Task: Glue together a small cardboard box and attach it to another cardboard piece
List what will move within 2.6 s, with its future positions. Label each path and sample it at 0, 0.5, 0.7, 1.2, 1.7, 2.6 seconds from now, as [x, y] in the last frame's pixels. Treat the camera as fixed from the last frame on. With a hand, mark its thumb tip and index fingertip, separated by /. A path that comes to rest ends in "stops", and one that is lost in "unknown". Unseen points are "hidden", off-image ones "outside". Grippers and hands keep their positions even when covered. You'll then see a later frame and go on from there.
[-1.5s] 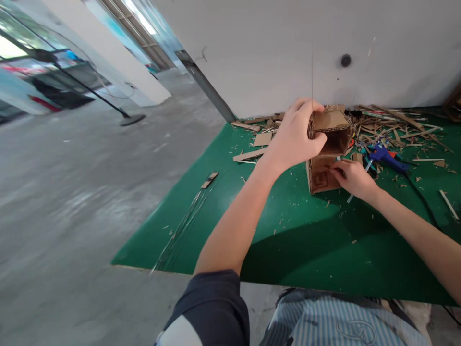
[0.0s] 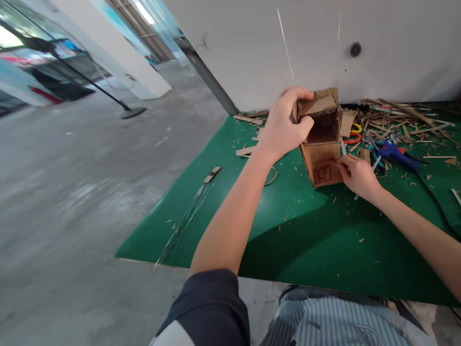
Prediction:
left hand: [307, 118]/[316, 100] [312, 118]/[317, 98] [311, 118]/[314, 100] [307, 116]/[310, 99] [309, 117]/[310, 97] [297, 117]/[297, 99]
right hand: [339, 165]/[336, 167] [327, 170]/[327, 173] [324, 168]/[322, 170] [322, 168]/[318, 169] stops

